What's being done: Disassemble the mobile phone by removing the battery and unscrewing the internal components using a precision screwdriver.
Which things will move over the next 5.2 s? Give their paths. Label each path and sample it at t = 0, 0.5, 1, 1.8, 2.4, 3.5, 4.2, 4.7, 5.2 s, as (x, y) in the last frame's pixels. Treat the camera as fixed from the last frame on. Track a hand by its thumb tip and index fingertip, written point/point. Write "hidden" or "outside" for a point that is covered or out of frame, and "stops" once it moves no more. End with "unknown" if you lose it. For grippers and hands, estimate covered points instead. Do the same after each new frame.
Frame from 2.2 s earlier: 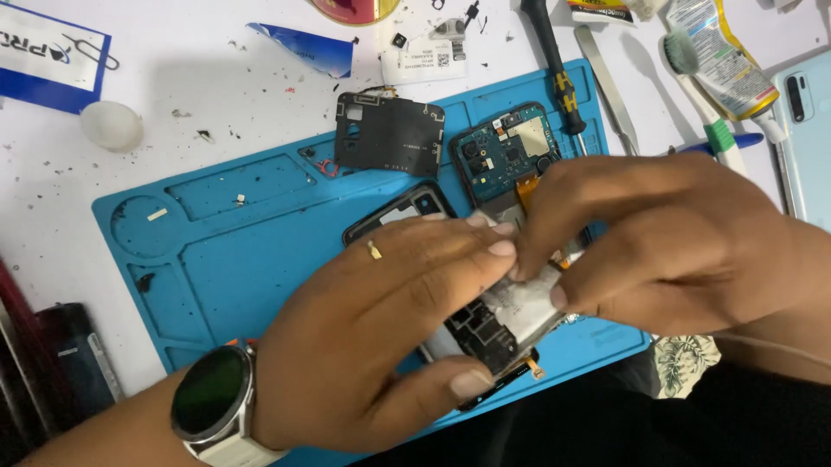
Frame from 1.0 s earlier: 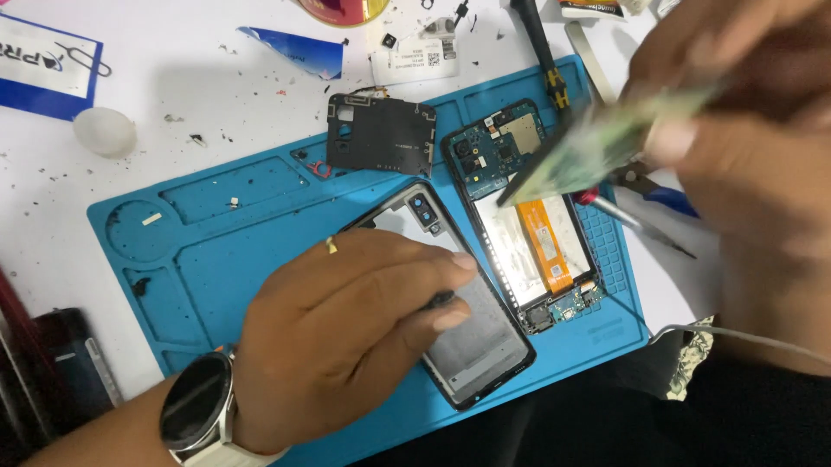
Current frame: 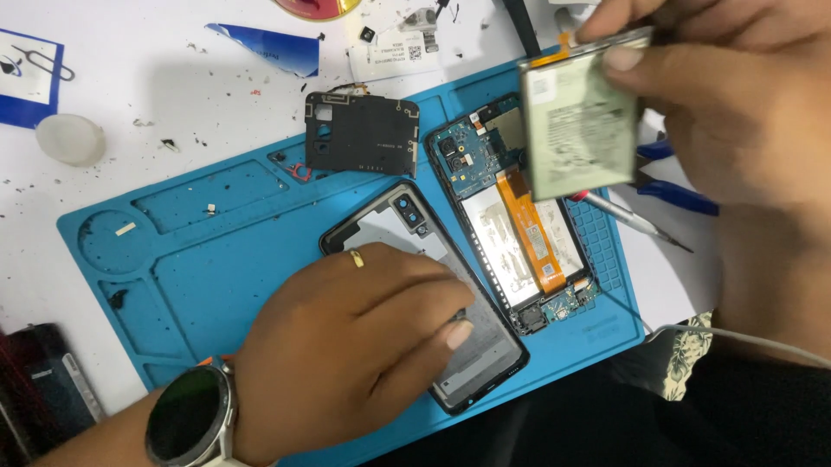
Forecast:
pale green phone battery: (582, 119) (583, 164) (550, 202) (530, 243) (525, 248) stops
right hand: (621, 47)/(590, 33) (625, 88)/(602, 98) (576, 113)/(548, 131) (555, 185)/(519, 179) (534, 239)/(541, 186) (523, 235)/(518, 180) (515, 222)/(510, 178) (538, 235)/(511, 177) (556, 235)/(515, 177)

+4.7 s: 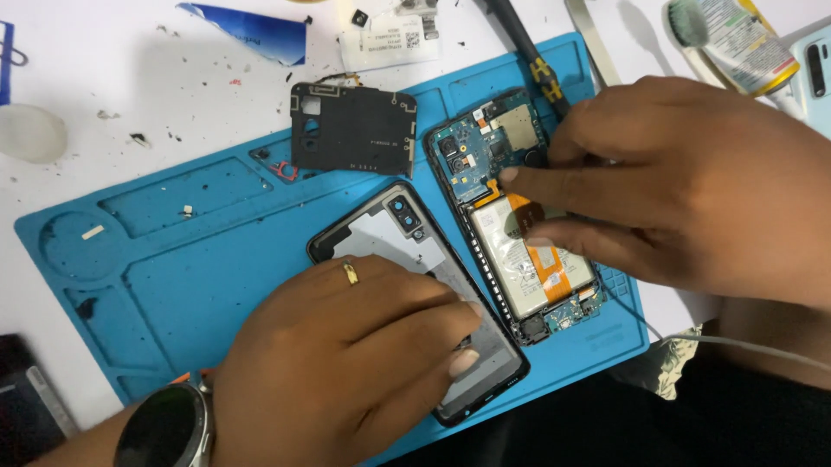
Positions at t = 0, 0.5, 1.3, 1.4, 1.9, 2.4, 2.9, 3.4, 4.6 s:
narrow black speaker cover: hidden hidden hidden hidden hidden hidden hidden (401, 267) (419, 269)
left hand: (464, 349)/(472, 328) (466, 346)/(476, 320) (456, 358)/(477, 325) (457, 360)/(477, 324) (445, 328)/(469, 291) (438, 316)/(459, 273) (408, 303)/(431, 245) (393, 287)/(434, 216) (419, 311)/(409, 173)
right hand: (545, 242)/(518, 177) (565, 241)/(522, 177) (604, 276)/(586, 253) (615, 323)/(605, 298) (585, 312)/(566, 270) (504, 191)/(495, 177) (528, 201)/(490, 185) (500, 225)/(493, 188) (477, 291)/(435, 219)

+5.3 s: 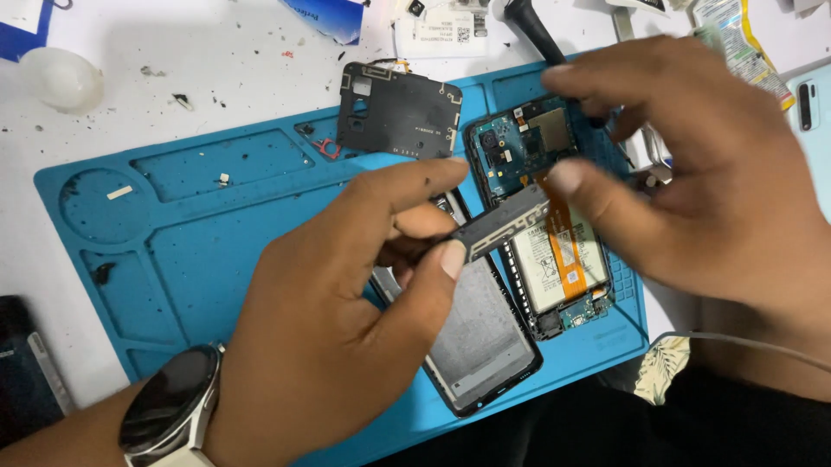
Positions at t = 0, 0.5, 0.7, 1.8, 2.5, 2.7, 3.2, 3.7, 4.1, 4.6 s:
pale green phone battery: (556, 254) (565, 244) (580, 249) (560, 102) (499, 244) (512, 285) (507, 294) (503, 319) (502, 330) (504, 335)
narrow black speaker cover: (500, 224) (491, 233) (488, 230) (463, 198) (460, 170) (495, 217) (606, 192) (656, 156) (582, 213) (508, 247)
open phone body with circuit board: (540, 221) (552, 223) (575, 227) (579, 90) (517, 254) (515, 282) (513, 305) (499, 337) (497, 344) (499, 348)
left hand: (444, 252)/(455, 169) (438, 242)/(447, 163) (434, 239)/(441, 155) (432, 232)/(436, 207) (428, 213)/(430, 187) (467, 254)/(472, 220) (486, 294)/(494, 220) (486, 269)/(500, 218) (493, 276)/(528, 232) (503, 290)/(532, 244)
right hand: (559, 169)/(562, 80) (540, 274)/(523, 93) (563, 289)/(543, 86) (704, 16)/(691, 3) (593, 256)/(584, 227) (590, 243)/(560, 188) (680, 165)/(666, 177) (707, 155)/(701, 132) (581, 211)/(541, 138) (541, 278)/(527, 233)

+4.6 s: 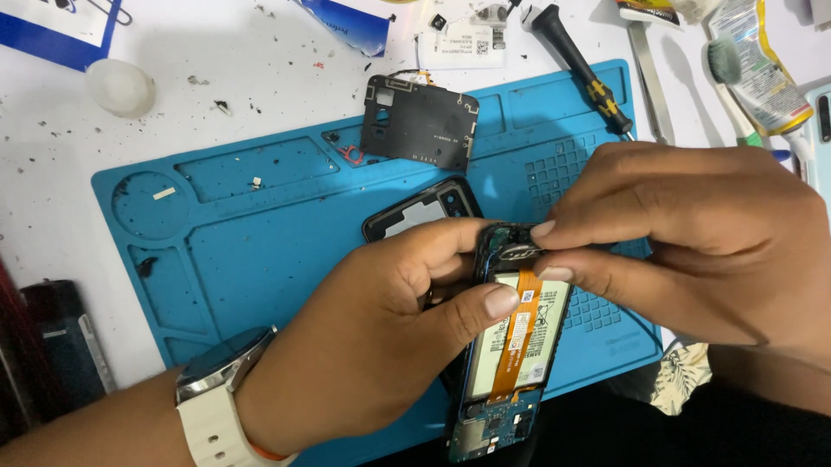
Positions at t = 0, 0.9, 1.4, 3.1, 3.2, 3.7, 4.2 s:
narrow black speaker cover: (522, 250) (513, 249) (516, 248) (516, 247) (515, 243) (512, 242) (510, 238)
black and yellow screwdriver: (597, 91) (597, 91) (597, 91) (660, 240) (652, 265) (649, 257) (642, 274)
left hand: (516, 289)/(545, 248) (492, 266)/(500, 290) (488, 254)/(514, 270) (479, 257)/(476, 311) (479, 257)/(483, 307) (478, 255)/(482, 306) (479, 256)/(469, 305)
right hand: (553, 280)/(541, 238) (537, 259)/(517, 220) (544, 250)/(528, 253) (684, 256)/(663, 226) (674, 279)/(646, 250) (673, 277)/(660, 234) (660, 304)/(648, 248)

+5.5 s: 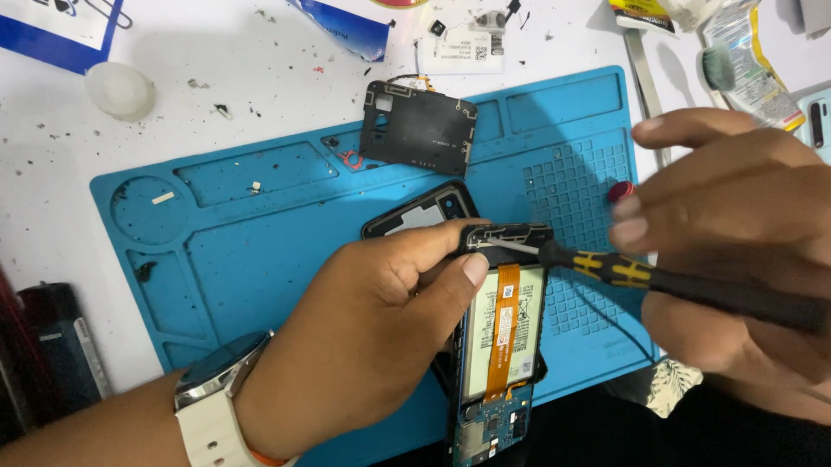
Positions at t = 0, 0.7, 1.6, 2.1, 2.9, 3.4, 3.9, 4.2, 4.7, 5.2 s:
pale green phone battery: (504, 330) (504, 333) (503, 333) (507, 327) (573, 277) (578, 253) (555, 250) (548, 250) stops
narrow black speaker cover: (508, 244) (508, 246) (506, 247) (510, 242) (548, 190) (550, 178) (531, 173) (527, 175) (533, 170) (533, 170)
open phone body with circuit board: (501, 346) (501, 350) (500, 351) (505, 341) (574, 290) (581, 263) (558, 261) (549, 260) stops
black and yellow screwdriver: (643, 276) (626, 283) (621, 273) (650, 218) (626, 130) (625, 140) (614, 137) (608, 145) (715, 101) (700, 170)
phone back cover with grey interior: (448, 298) (448, 298) (448, 298) (448, 298) (448, 298) (448, 298) (461, 310) stops
left hand: (478, 258)/(514, 280) (477, 258)/(518, 273) (475, 259)/(519, 268) (477, 253)/(509, 284) (446, 239)/(465, 193) (385, 255)/(446, 203) (415, 263)/(438, 244) (427, 276)/(429, 265) (421, 280)/(441, 282) (488, 270)/(489, 261)
right hand: (649, 300)/(619, 223) (630, 335)/(591, 234) (624, 324)/(591, 233) (693, 238)/(601, 204) (596, 169)/(563, 165) (600, 157)/(576, 143) (589, 156)/(586, 151) (587, 157)/(595, 152) (658, 111)/(644, 97) (713, 150)/(703, 115)

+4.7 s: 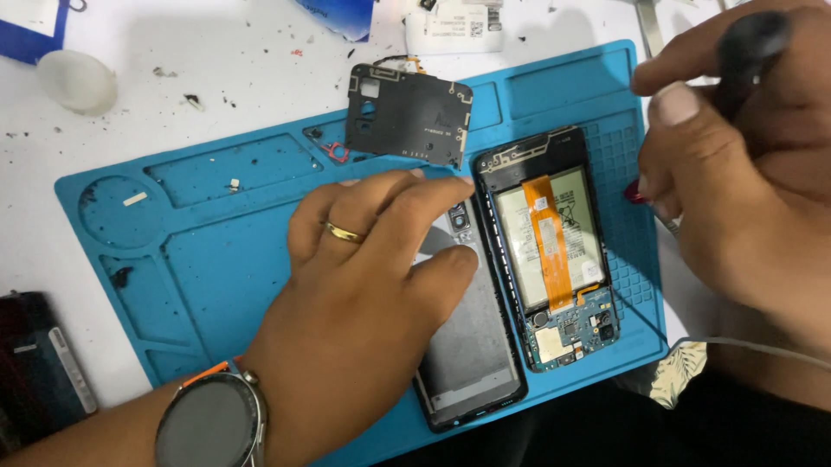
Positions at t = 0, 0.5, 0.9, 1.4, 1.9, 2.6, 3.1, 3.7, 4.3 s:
black and yellow screwdriver: (740, 71) (719, 152) (687, 186) (686, 183) (680, 190) (719, 150) (712, 84) (626, 125) (586, 123)
tiny screw: hidden hidden (494, 264) (491, 261) (491, 266) (533, 217) (573, 140) hidden hidden
left hand: (413, 277)/(434, 279) (481, 271)/(483, 259) (465, 256)/(476, 220) (470, 261)/(471, 213) (464, 256)/(465, 219) (441, 229)/(458, 206) (418, 216)/(430, 203) (410, 213)/(416, 194) (415, 215)/(425, 193)
right hand: (674, 84)/(658, 69) (736, 128)/(724, 89) (735, 144)/(634, 137) (795, 149)/(666, 137) (777, 153)/(659, 149) (796, 122)/(744, 119) (827, 34)/(714, 47) (585, 135)/(595, 121) (577, 124)/(582, 112)

